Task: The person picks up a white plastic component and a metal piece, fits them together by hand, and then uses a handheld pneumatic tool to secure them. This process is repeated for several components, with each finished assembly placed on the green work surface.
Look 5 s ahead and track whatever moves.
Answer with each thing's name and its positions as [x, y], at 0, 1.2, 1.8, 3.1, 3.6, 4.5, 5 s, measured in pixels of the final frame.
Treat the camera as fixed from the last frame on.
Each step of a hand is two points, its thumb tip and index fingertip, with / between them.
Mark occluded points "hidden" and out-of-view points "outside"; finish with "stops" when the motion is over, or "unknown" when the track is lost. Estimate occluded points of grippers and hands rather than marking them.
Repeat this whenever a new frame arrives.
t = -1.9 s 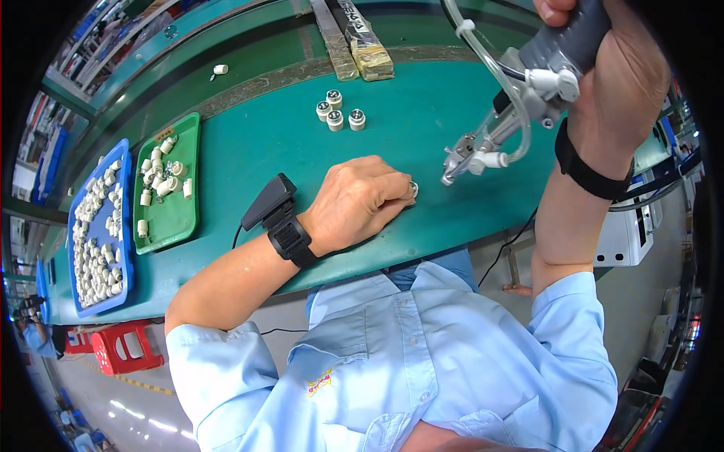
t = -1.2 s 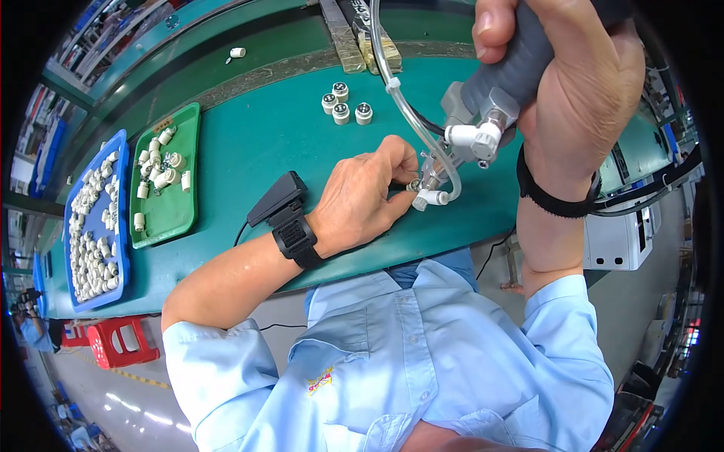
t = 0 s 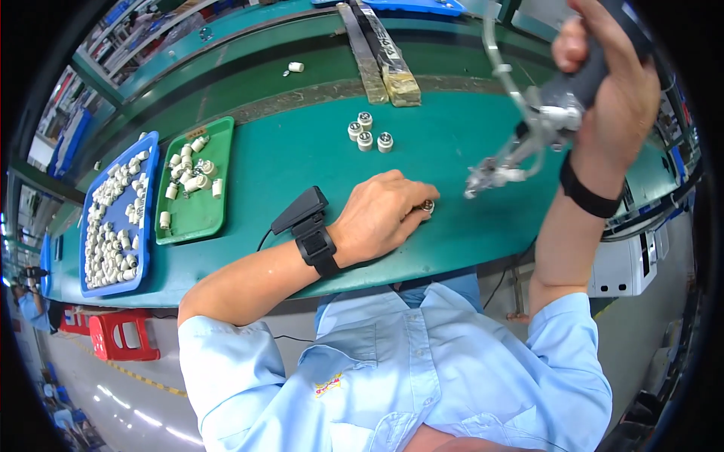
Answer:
grey pneumatic screwdriver: [566, 99] [596, 98] [586, 102] [585, 114] [592, 112] [579, 93] [579, 93]
white socket with metal insert: [428, 207] [378, 150] stops
white plastic socket: [295, 67] hidden hidden [216, 127] [220, 147] stops
white plastic socket: hidden [184, 85] [184, 85] [184, 85] [240, 87] [428, 135] [467, 174]
left hand: [418, 215]/[426, 199] [328, 51]/[327, 42] [327, 43]/[329, 36] [207, 121]/[209, 116] [187, 119]/[185, 112] [417, 160]/[426, 128] [444, 200]/[453, 169]
right hand: outside [609, 88]/[615, 69] [600, 96]/[620, 78] [599, 106]/[598, 82] [608, 96]/[603, 77] [464, 178]/[478, 151] [467, 186]/[472, 180]

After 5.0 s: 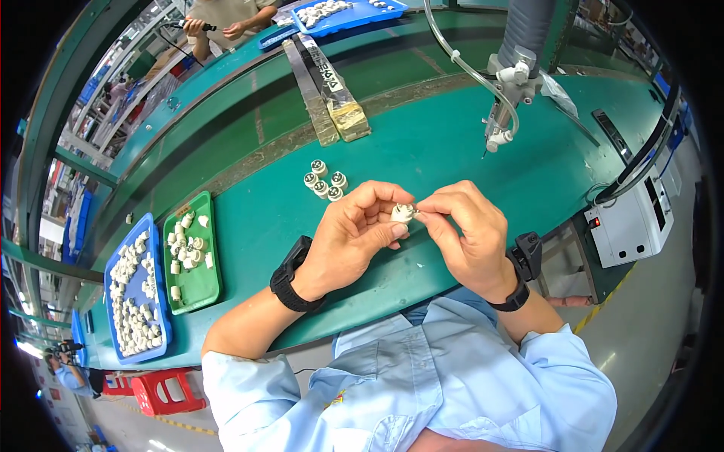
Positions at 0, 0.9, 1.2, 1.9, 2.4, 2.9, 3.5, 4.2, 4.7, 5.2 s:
grey pneumatic screwdriver: [520, 56] [520, 56] [520, 56] [520, 56] [520, 56] [520, 56] [520, 56] [533, 64] [469, 113] [449, 131]
white plastic socket: [403, 214] [406, 234] [409, 237] [408, 244] [408, 245] [411, 247] [405, 241] [399, 235] [394, 236] [392, 236]
left hand: [404, 233]/[406, 198] [412, 250]/[410, 232] [413, 252]/[413, 235] [416, 251]/[412, 236] [416, 254]/[414, 232] [419, 255]/[415, 232] [412, 251]/[417, 240] [402, 243]/[398, 239] stops
right hand: [424, 213]/[425, 207] [435, 234]/[429, 228] [431, 244]/[427, 232] [432, 241]/[426, 233] [436, 243]/[426, 237] [434, 246]/[426, 242] [424, 242]/[424, 224] outside outside [351, 32]/[369, 28]

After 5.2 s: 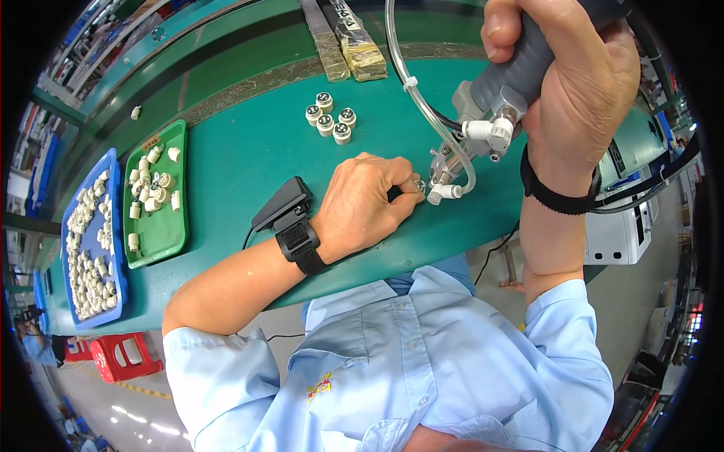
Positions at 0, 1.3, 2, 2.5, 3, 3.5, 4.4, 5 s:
grey pneumatic screwdriver: [503, 90] [528, 74] [484, 93] [480, 85] [582, 53] [569, 49] [582, 49] [610, 65]
white plastic socket: [136, 113] [136, 113] [136, 113] [136, 113] [136, 113] [136, 113] [136, 113] [277, 65]
left hand: [410, 197]/[401, 193] [412, 198]/[404, 165] [404, 199]/[403, 168] [409, 199]/[404, 164] [393, 181]/[410, 152] [359, 122]/[349, 106] [125, 123]/[124, 112] [217, 65]/[213, 56]

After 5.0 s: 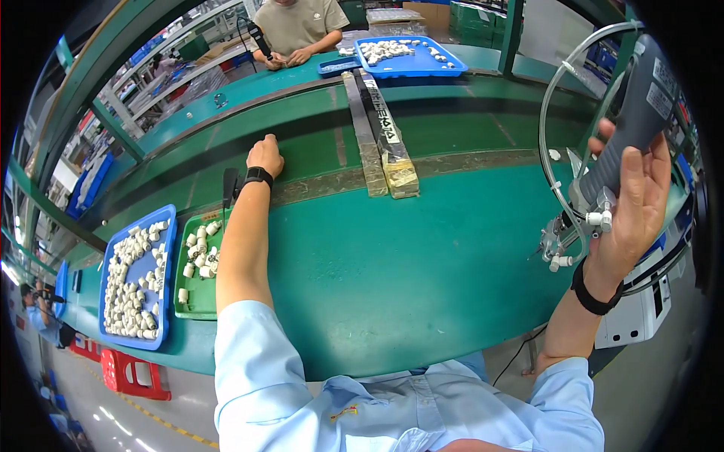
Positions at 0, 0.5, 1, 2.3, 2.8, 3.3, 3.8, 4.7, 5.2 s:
grey pneumatic screwdriver: [611, 169] [582, 171] [582, 171] [582, 171] [582, 171] [582, 171] [582, 171] [582, 171] [591, 160]
white plastic socket: [327, 187] [409, 201] [437, 274] [455, 305] [455, 308] [453, 314] [451, 314] [441, 299] [436, 291]
left hand: [276, 149]/[273, 139] [408, 215]/[417, 188] [428, 282]/[438, 259] [447, 316]/[453, 298] [448, 321]/[448, 299] [448, 326]/[447, 306] [447, 326]/[445, 302] [439, 311]/[437, 303] [428, 296]/[422, 293]
right hand: [627, 140]/[627, 116] [473, 294]/[486, 274] [450, 283]/[454, 270] [472, 290]/[466, 283] [464, 309]/[465, 300] [466, 309]/[464, 304] [466, 315]/[462, 310] [451, 305]/[459, 287] [645, 139]/[639, 112]

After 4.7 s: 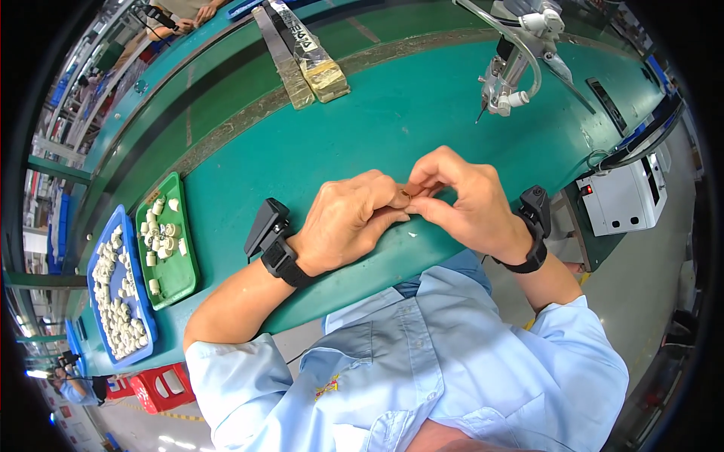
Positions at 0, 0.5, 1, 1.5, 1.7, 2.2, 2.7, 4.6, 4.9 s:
grey pneumatic screwdriver: [526, 25] [540, 11] [491, 17] [433, 68] [435, 71] [403, 85] [468, 38] [544, 11] [547, 17]
white plastic socket: [393, 197] [387, 190] [384, 190] [380, 191] [385, 192] [383, 193] [381, 194] [298, 143] [298, 143]
left hand: [402, 215]/[396, 205] [385, 201]/[377, 199] [386, 196]/[377, 199] [382, 198]/[376, 200] [385, 198]/[380, 199] [383, 196]/[375, 195] [388, 197]/[375, 177] [275, 148]/[266, 131] [178, 181]/[171, 176]

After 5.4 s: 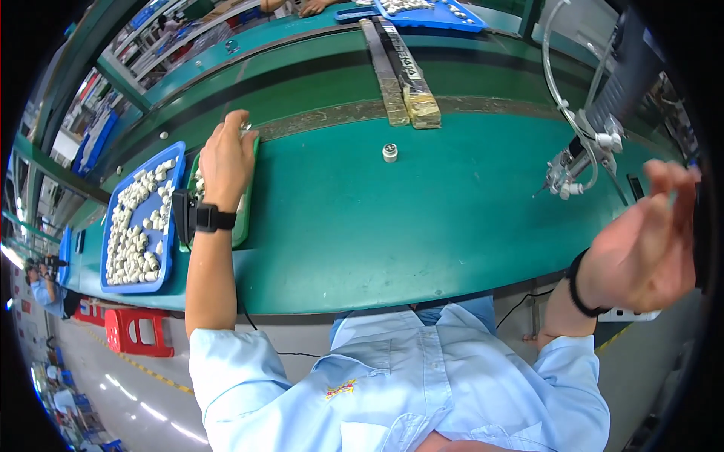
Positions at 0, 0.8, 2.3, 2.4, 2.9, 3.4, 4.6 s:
grey pneumatic screwdriver: [611, 104] [611, 104] [611, 104] [611, 104] [611, 104] [611, 104] [573, 112]
white plastic socket: [244, 128] [432, 211] [447, 240] [447, 241] [446, 245] [443, 248] [435, 226]
left hand: [253, 138]/[247, 126] [435, 226]/[442, 200] [450, 249]/[450, 231] [451, 250]/[450, 231] [450, 253]/[448, 233] [446, 258]/[446, 240] [431, 234]/[422, 235]
right hand: [659, 200]/[686, 168] [454, 222]/[454, 210] [463, 245]/[464, 235] [462, 245]/[464, 235] [459, 247]/[460, 238] [459, 252]/[461, 242] [605, 16]/outside

